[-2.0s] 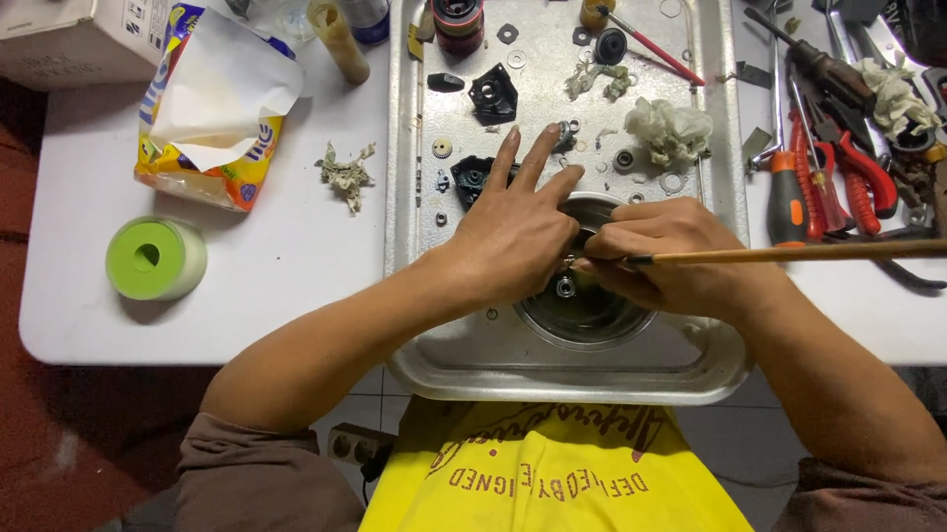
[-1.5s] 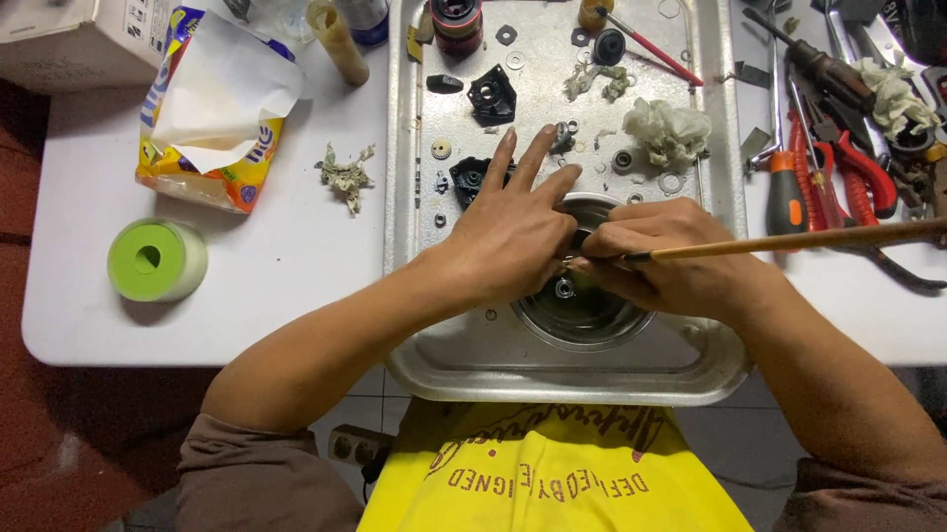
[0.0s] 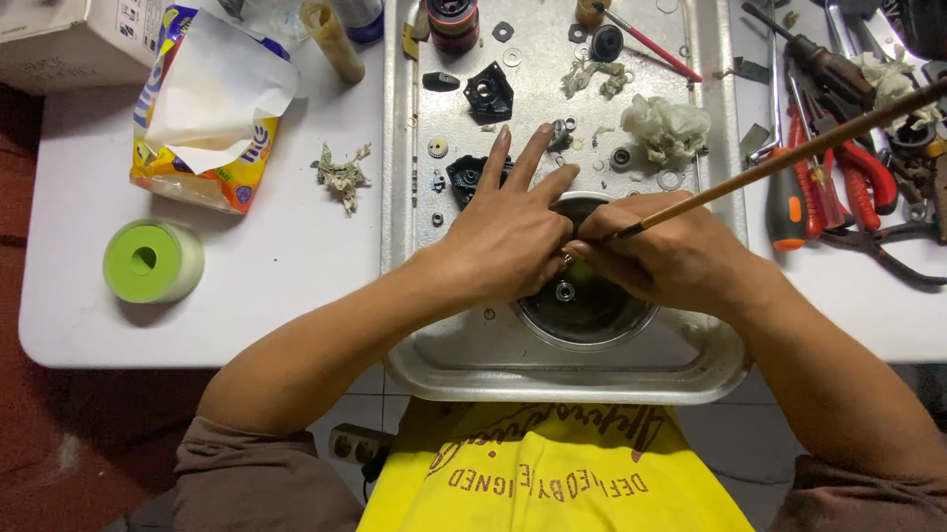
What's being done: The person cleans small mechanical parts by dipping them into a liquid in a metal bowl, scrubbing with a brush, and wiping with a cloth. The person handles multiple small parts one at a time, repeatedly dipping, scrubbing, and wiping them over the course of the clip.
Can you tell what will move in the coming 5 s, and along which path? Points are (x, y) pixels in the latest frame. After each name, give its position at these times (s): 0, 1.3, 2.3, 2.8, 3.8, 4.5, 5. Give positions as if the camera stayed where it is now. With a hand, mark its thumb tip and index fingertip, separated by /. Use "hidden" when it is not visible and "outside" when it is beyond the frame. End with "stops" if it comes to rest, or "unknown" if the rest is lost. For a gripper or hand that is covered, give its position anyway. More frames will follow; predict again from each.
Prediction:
long wooden-handled paintbrush: (769, 167) (773, 185) (772, 221) (770, 231) (801, 192) hidden hidden
left hand: (555, 265)/(553, 250) (557, 267)/(555, 253) (555, 270)/(554, 255) (554, 271)/(553, 256) (569, 274)/(553, 257) (575, 267)/(569, 246) (574, 268)/(573, 249)
right hand: (577, 242)/(585, 245) (587, 234)/(598, 235) (580, 252)/(592, 251) (581, 251)/(591, 255) (688, 167)/(675, 148) outside unknown

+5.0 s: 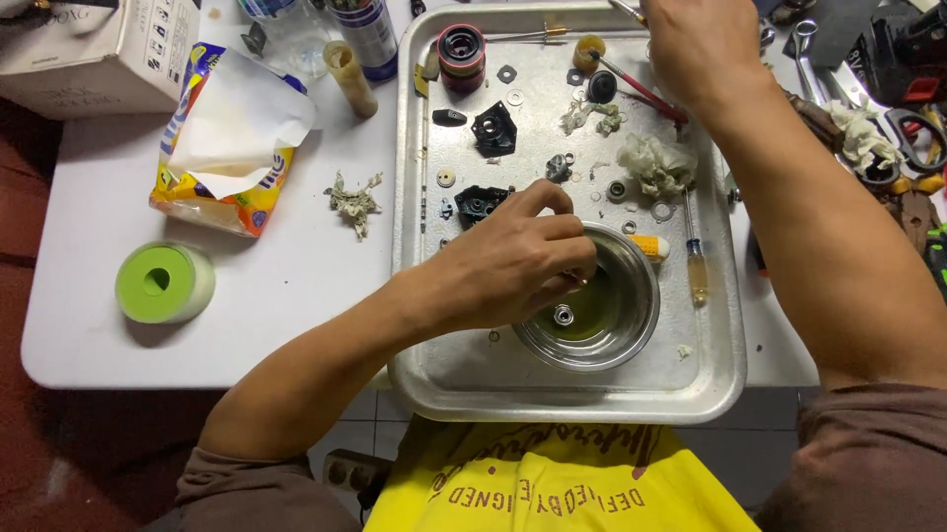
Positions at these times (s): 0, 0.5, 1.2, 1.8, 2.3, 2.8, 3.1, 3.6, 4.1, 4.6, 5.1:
long wooden-handled paintbrush: hidden (679, 54) (749, 86) stops
large crumpled stained tissue: (656, 164) (656, 164) (651, 165) (664, 141) (605, 207) (617, 202) (622, 200) (658, 159) (607, 201) (588, 197) (619, 219)
small brass worm shaft: (579, 278) (566, 266) (548, 249) (575, 263) hidden hidden hidden (602, 192) (604, 197) stops
left hand: (580, 293)/(579, 275) (582, 291)/(577, 281) (557, 264)/(561, 249) (579, 277)/(576, 259) (584, 233)/(581, 214) (577, 218)/(592, 196) (576, 207)/(588, 190) (582, 201)/(588, 185) (585, 203)/(588, 191) (570, 213)/(586, 150) (589, 210)/(621, 177)

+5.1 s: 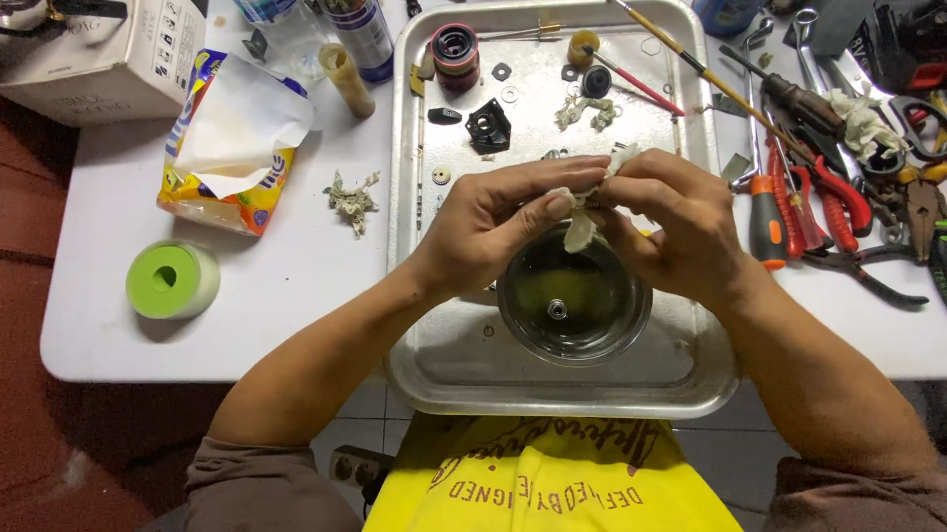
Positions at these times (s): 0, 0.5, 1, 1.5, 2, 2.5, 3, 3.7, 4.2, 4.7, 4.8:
large crumpled stained tissue: (583, 211) (570, 241) (567, 243) (567, 241) (568, 233) (566, 247) (569, 228) (592, 257) (586, 252) (578, 194) (583, 195)
left hand: (565, 205)/(597, 171) (573, 229)/(574, 207) (568, 225)/(573, 211) (566, 220)/(572, 206) (567, 216)/(568, 200) (575, 231)/(574, 215) (562, 207)/(565, 188) (575, 237)/(564, 229) (571, 206)/(575, 224) (561, 206)/(560, 221) (564, 203)/(559, 240)
right hand: (594, 210)/(600, 190) (591, 217)/(583, 210) (589, 224)/(587, 212) (593, 221)/(588, 218) (596, 213)/(588, 209) (587, 228)/(587, 226) (597, 205)/(591, 199) (592, 216)/(582, 204) (594, 214)/(589, 201) (579, 225)/(580, 175) (579, 215)/(581, 189)

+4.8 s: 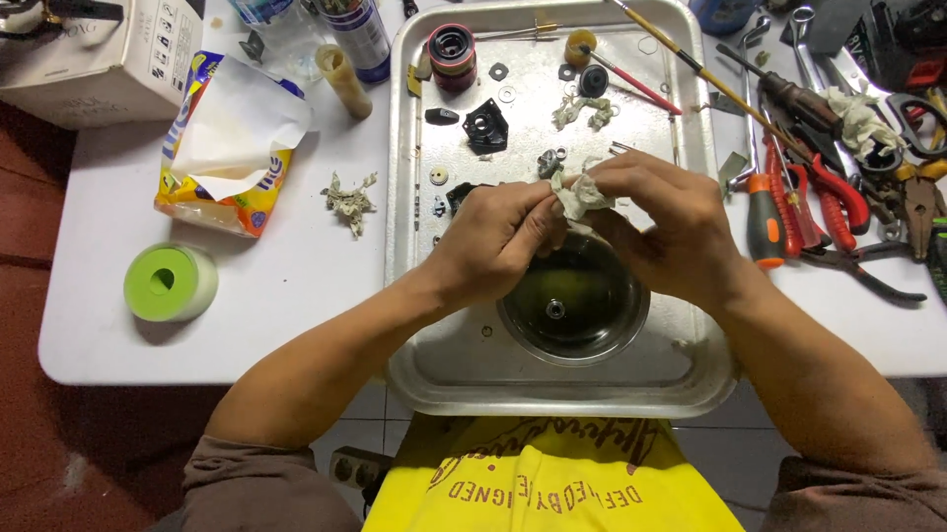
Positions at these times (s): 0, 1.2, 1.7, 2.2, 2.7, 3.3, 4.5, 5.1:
large crumpled stained tissue: (580, 194) (589, 210) (654, 138) (549, 211) (540, 182) (526, 149) (494, 194) (522, 240)
small brass worm shaft: hidden hidden (569, 195) (570, 189) (614, 158) (618, 168) stops
small silver ball bearing: (555, 309) (555, 309) (555, 309) (555, 309) (555, 309) (555, 309) hidden (572, 245)
left hand: (561, 202)/(556, 239) (572, 211)/(551, 222) (559, 198)/(571, 196) (558, 198)/(574, 197) (555, 194)/(564, 164) (539, 174)/(539, 175) (512, 194)/(536, 185) (572, 262)/(558, 249)
right hand: (577, 213)/(578, 187) (595, 212)/(594, 208) (664, 137)/(675, 116) (600, 208)/(600, 168) (627, 170)/(630, 157) (625, 174)/(641, 154) (556, 318)/(562, 293) (576, 281)/(582, 225)

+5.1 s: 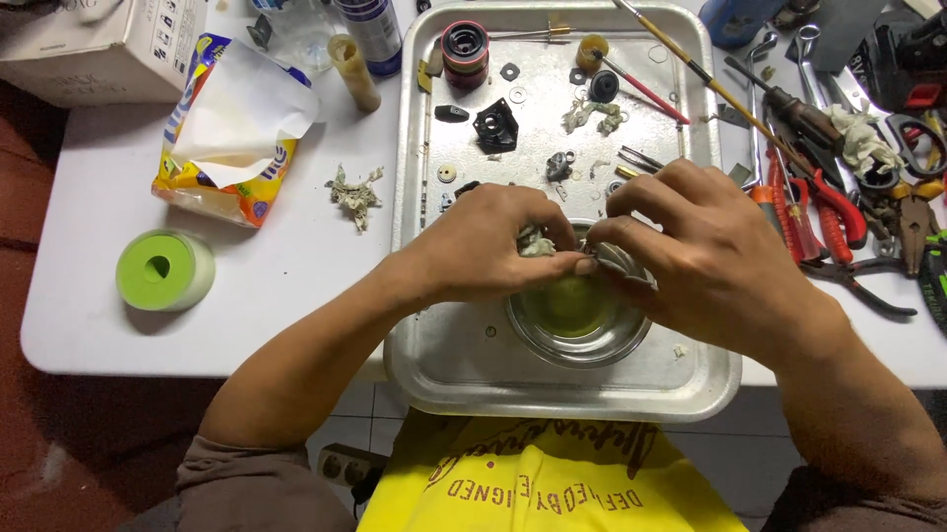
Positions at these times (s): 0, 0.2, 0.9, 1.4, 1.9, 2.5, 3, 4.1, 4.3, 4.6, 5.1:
large crumpled stained tissue: (534, 241) (535, 238) (535, 233) (534, 213) (519, 192) (527, 189) (540, 180) (586, 182) (587, 178) (567, 186) (586, 207)
small silver ball bearing: (586, 248) (586, 243) (592, 242) (598, 224) (590, 200) (559, 195) hidden hidden hidden hidden hidden
small silver metal sleeve: hidden hidden (599, 249) (605, 232) (609, 239) (614, 244) (608, 215) hidden hidden hidden hidden
left hand: (584, 265)/(569, 251) (578, 256)/(581, 245) (587, 266)/(585, 245) (593, 234)/(587, 223) (582, 209)/(578, 199) (563, 199)/(552, 187) (549, 196)/(563, 155) (553, 199)/(584, 167) (583, 214)/(573, 148) (563, 186)/(568, 171) (571, 194)/(574, 209)
right hand: (586, 284)/(596, 229) (583, 269)/(594, 220) (601, 269)/(603, 237) (597, 246)/(614, 221) (610, 254)/(627, 227) (618, 264)/(628, 234) (610, 234)/(622, 202) (599, 182)/(616, 164) (585, 210)/(607, 175) (573, 219)/(595, 168) (579, 218)/(579, 192)

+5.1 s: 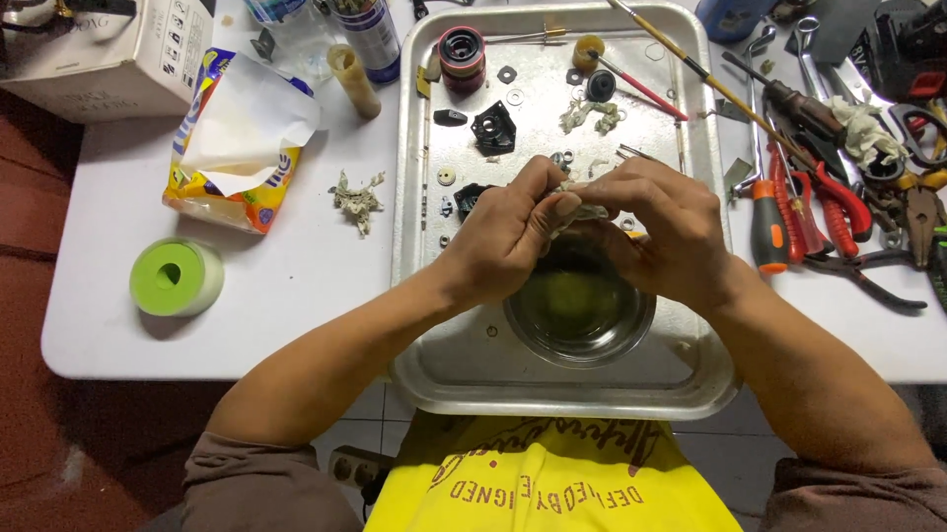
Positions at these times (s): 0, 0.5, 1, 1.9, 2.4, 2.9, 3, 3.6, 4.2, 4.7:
large crumpled stained tissue: (580, 207) (584, 208) (581, 210) (570, 188) (585, 193) (583, 203) (587, 209) (571, 169) (573, 180) (575, 179)
left hand: (564, 194)/(569, 209) (561, 196)/(570, 217) (557, 189)/(564, 227) (566, 195)/(571, 200) (574, 218)/(582, 198) (579, 224)/(580, 219) (583, 232)/(583, 226) (564, 190)/(558, 215) (568, 198)/(558, 217) (571, 205)/(577, 154)
right hand: (574, 218)/(572, 191) (571, 212)/(565, 184) (585, 208)/(579, 208) (584, 198)/(583, 176) (618, 162)/(613, 157) (607, 190)/(584, 176) (609, 191)/(584, 180) (589, 193)/(582, 179) (581, 199)/(581, 179) (588, 191)/(585, 173)

